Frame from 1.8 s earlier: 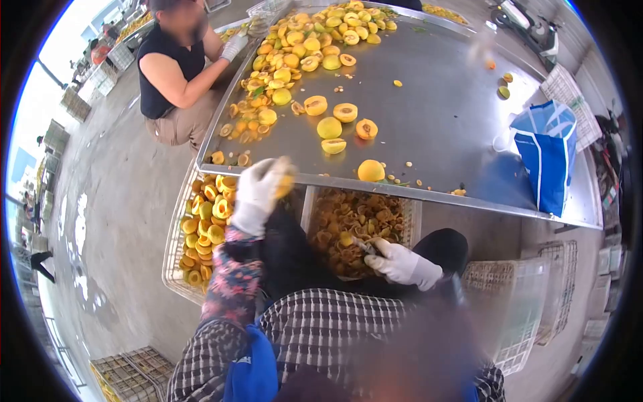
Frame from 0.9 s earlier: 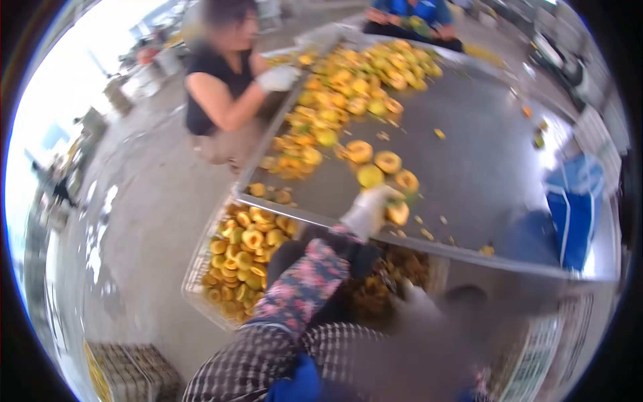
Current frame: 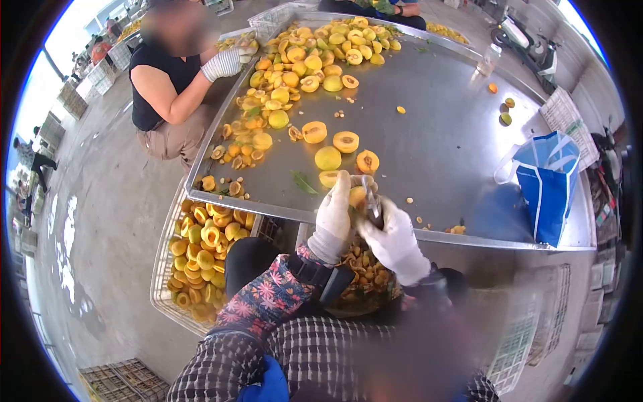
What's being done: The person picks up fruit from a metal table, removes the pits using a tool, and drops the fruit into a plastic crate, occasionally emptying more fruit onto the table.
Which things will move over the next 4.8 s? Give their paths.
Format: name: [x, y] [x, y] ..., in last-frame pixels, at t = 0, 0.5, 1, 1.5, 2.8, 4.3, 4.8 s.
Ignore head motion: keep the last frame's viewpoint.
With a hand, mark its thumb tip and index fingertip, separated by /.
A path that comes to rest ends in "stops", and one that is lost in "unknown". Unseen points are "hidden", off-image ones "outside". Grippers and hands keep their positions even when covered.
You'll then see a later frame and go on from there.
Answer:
metal pitting tool: [372, 201] [366, 212] [357, 223] [361, 234] [359, 284] [365, 211] [358, 224]
yellow peach half: [357, 198] [356, 197] [344, 210] [355, 218] hidden hidden hidden
yellow peach half: [329, 178] [329, 178] [329, 178] [329, 178] [329, 178] [351, 202] [346, 209]
left hand: [339, 174]/[363, 177] [336, 174]/[358, 174] [336, 163]/[365, 183] [352, 176]/[369, 199] [298, 169]/[290, 174] [332, 178]/[361, 177] [324, 184]/[352, 181]
right hand: [355, 228]/[359, 220] [358, 229]/[369, 219] [352, 240]/[357, 224] [360, 245]/[362, 226] [359, 296]/[371, 288] [351, 243]/[359, 228] [349, 245]/[364, 231]

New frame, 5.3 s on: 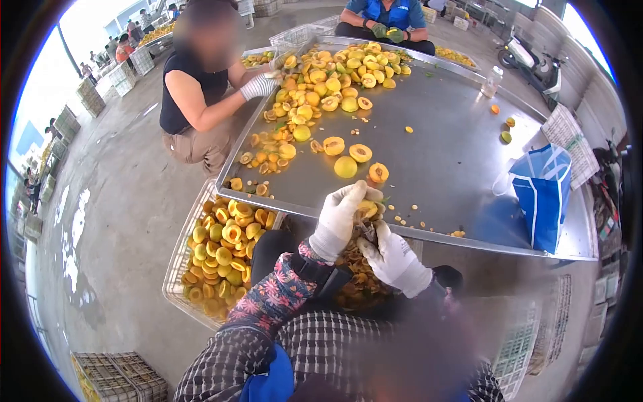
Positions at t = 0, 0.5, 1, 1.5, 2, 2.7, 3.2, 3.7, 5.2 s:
metal pitting tool: [368, 231] [372, 228] [384, 257] [383, 260] [378, 284] [386, 225] [371, 216] [370, 231] [361, 242]
yellow peach half: [366, 209] [368, 213] [383, 239] [371, 226] hidden hidden hidden hidden hidden
yellow peach half: [346, 167] [346, 167] [346, 167] [346, 167] [346, 167] [346, 183] [360, 198] [356, 217] [356, 226]
left hand: [360, 182]/[377, 197] [363, 180]/[379, 198] [388, 211]/[395, 223] [364, 195]/[379, 210] [317, 185]/[311, 167] [331, 159]/[357, 166] [341, 168]/[371, 179] [344, 183]/[360, 200] [357, 183]/[367, 218]
right hand: [363, 245]/[367, 228] [369, 239]/[364, 250] [392, 253]/[380, 271] [385, 267]/[378, 278] [380, 294]/[381, 276] [387, 243]/[391, 226] [371, 231]/[379, 216] [375, 241]/[379, 223] [357, 254]/[358, 241]

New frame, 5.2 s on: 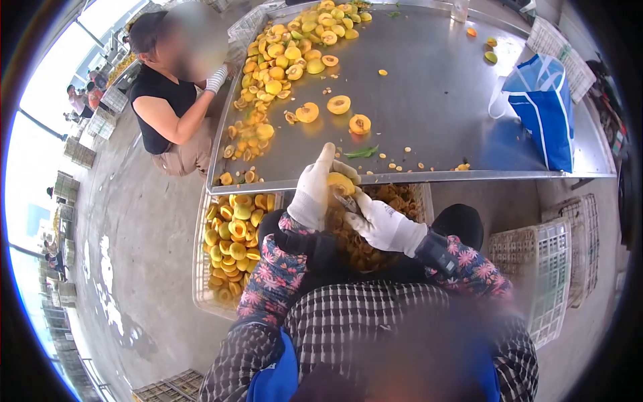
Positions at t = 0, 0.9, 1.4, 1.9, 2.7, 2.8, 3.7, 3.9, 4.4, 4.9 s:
metal pitting tool: [349, 202] [359, 206] [371, 226] [378, 225] [357, 167] [357, 175] [359, 193] [362, 189] [382, 218] [378, 232]
yellow peach half: [340, 186] [351, 185] [311, 181] hidden hidden hidden hidden hidden hidden hidden
orange peach half: [360, 125] [360, 125] [360, 125] [360, 125] [339, 152] [338, 159] [344, 176] [349, 173] [333, 182] hidden
left hand: [325, 142]/[349, 174] [327, 150]/[353, 166] [295, 153]/[314, 160] [348, 126]/[336, 110] [316, 130]/[333, 132] [316, 130]/[337, 136] [316, 145]/[346, 167] [322, 135]/[349, 159] [334, 161]/[341, 175] [301, 108]/[286, 102]
right hand: [346, 216]/[346, 202] [359, 217]/[353, 223] [377, 242]/[384, 236] [384, 238]/[392, 233] [357, 182]/[363, 165] [358, 187]/[364, 170] [356, 203]/[356, 211] [362, 204]/[358, 214] [390, 232]/[391, 240] [383, 244]/[385, 231]

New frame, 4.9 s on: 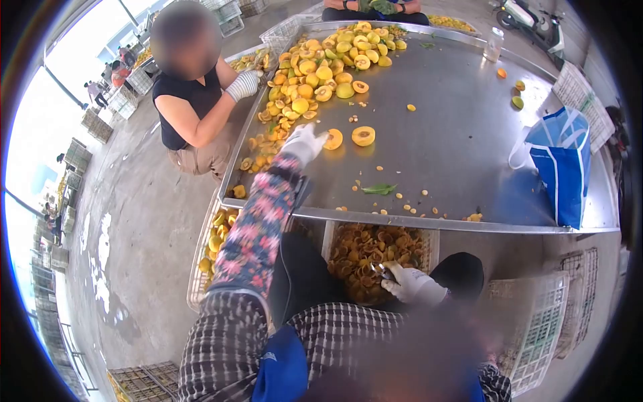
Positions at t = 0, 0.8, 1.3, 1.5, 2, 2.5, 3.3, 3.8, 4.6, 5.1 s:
metal pitting tool: [383, 271] [401, 205] [403, 210] [392, 218] [367, 249] [367, 254] [363, 255] [369, 265] [378, 267] [384, 259]
yellow peach half: [332, 139] [382, 215] [377, 221] [361, 220] [357, 230] [356, 234] [359, 234] [362, 244] hidden hidden
left hand: [326, 135]/[312, 125] [375, 221]/[380, 205] [337, 200]/[369, 190] [342, 200]/[354, 202] [331, 200]/[355, 215] [333, 206]/[365, 221] [356, 199]/[373, 225] [370, 217]/[374, 236] [365, 130]/[351, 118] [369, 141]/[366, 127]
right hand: [386, 284]/[390, 271] [379, 225]/[385, 205] [386, 232]/[388, 211] [380, 233]/[391, 213] [361, 262]/[372, 246] [365, 267]/[368, 246] [364, 263]/[356, 274] [379, 269]/[368, 292] [386, 280]/[384, 259] [388, 274]/[390, 253]

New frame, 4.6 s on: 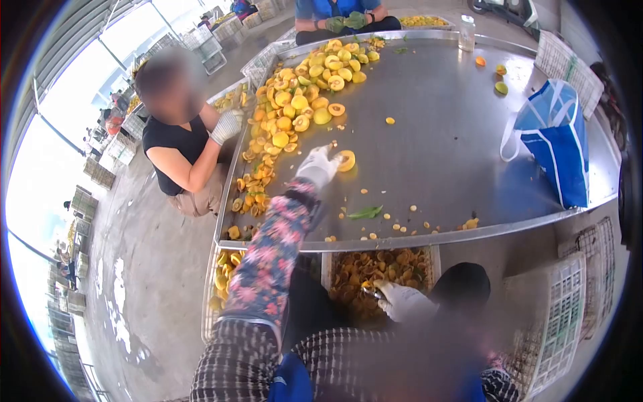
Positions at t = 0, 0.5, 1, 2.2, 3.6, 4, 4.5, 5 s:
metal pitting tool: [373, 291] [375, 284] [351, 249] [345, 240] [347, 260] [352, 286] [389, 267] [359, 211]
yellow peach half: [345, 161] [331, 173] [330, 235] [325, 228] [334, 247] [326, 251] hidden hidden
left hand: [341, 156]/[327, 146] [338, 171]/[336, 156] [300, 220]/[328, 203] [310, 204]/[332, 209] [323, 218]/[341, 231] [308, 219]/[330, 226] [219, 272]/[223, 265] [261, 259]/[254, 249]
right hand: [383, 303]/[379, 283] [380, 298]/[381, 277] [353, 264]/[359, 245] [347, 254]/[352, 239] [343, 270]/[345, 273] [360, 283]/[350, 297] [389, 279]/[390, 278] [352, 220]/[357, 212]

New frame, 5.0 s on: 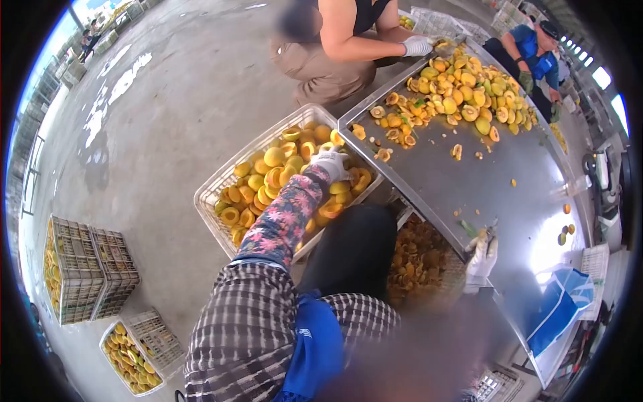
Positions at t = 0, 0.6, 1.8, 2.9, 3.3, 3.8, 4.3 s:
left hand: [353, 177]/[349, 161] [279, 242]/[280, 235] [235, 203]/[221, 184] [301, 123]/[301, 117] [331, 214]/[340, 188] [309, 227]/[309, 204] [260, 193]/[244, 170]

